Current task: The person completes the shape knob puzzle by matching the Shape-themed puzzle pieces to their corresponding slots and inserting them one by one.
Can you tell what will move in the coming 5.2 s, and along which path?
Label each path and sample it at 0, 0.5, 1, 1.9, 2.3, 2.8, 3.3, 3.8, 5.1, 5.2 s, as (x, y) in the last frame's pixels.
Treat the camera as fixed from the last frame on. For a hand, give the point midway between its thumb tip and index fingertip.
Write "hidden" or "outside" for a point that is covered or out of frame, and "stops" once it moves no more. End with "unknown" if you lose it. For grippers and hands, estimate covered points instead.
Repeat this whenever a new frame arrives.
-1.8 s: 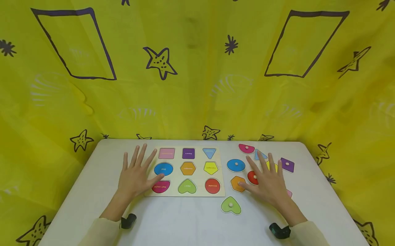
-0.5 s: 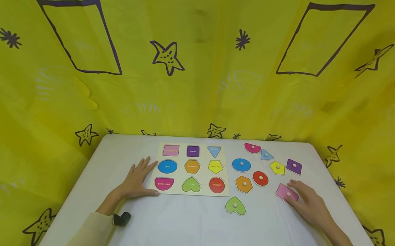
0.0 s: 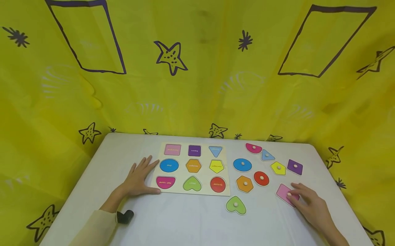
pink rectangle puzzle piece: (287, 194) (287, 195) (280, 180) (240, 148) (222, 144) (197, 146) (178, 148) (172, 150) stops
right hand: (291, 194) (292, 194) (285, 179) (245, 147) (227, 144) (201, 145) (181, 147) (175, 149) (183, 148) (187, 147)

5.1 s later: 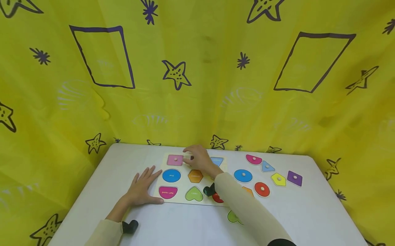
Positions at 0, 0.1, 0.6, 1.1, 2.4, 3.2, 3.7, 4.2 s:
purple square puzzle piece: (294, 178) (294, 178) (294, 178) (294, 178) (294, 177) (293, 177) (293, 177) (290, 168)
right hand: (186, 157) (189, 157) (219, 157) (253, 158) (298, 177) (299, 178) (299, 178) (295, 169)

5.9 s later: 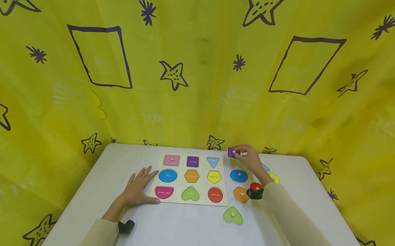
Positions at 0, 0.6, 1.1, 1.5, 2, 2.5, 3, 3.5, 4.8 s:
purple square puzzle piece: (233, 152) (213, 154) (197, 158) (193, 161) stops
right hand: (237, 153) (216, 155) (200, 158) (196, 161) (195, 161) (195, 162) (195, 161) (198, 158) (232, 162)

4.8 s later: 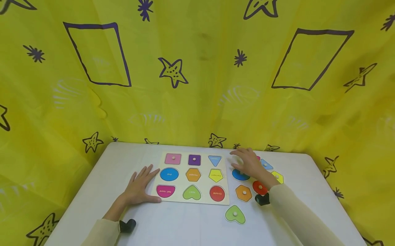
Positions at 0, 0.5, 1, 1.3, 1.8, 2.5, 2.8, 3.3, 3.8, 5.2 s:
light blue triangle puzzle piece: (266, 165) (266, 165) (266, 165) (265, 164) (264, 165) (264, 165) (265, 165) (262, 158) (245, 154) (214, 159)
right hand: (234, 160) (247, 160) (262, 160) (267, 163) (269, 166) (268, 166) (270, 166) (267, 158) (250, 154) (218, 160)

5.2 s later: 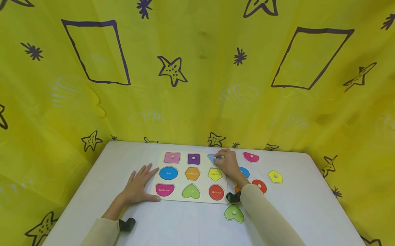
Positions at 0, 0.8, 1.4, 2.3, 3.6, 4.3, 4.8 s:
blue oval puzzle piece: (244, 172) (244, 172) (244, 172) (244, 172) (241, 173) (240, 171) (234, 166)
right hand: (217, 159) (217, 160) (221, 158) (243, 172) (244, 173) (243, 169) (237, 164)

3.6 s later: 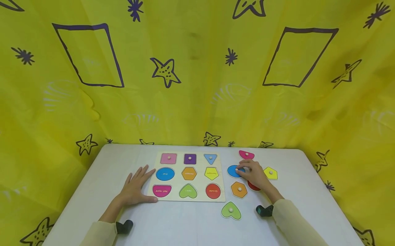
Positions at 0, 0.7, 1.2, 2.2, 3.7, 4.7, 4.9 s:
blue oval puzzle piece: (236, 171) (234, 169) (229, 164) (200, 159) (165, 174) stops
right hand: (240, 171) (238, 167) (232, 162) (204, 160) (169, 172) stops

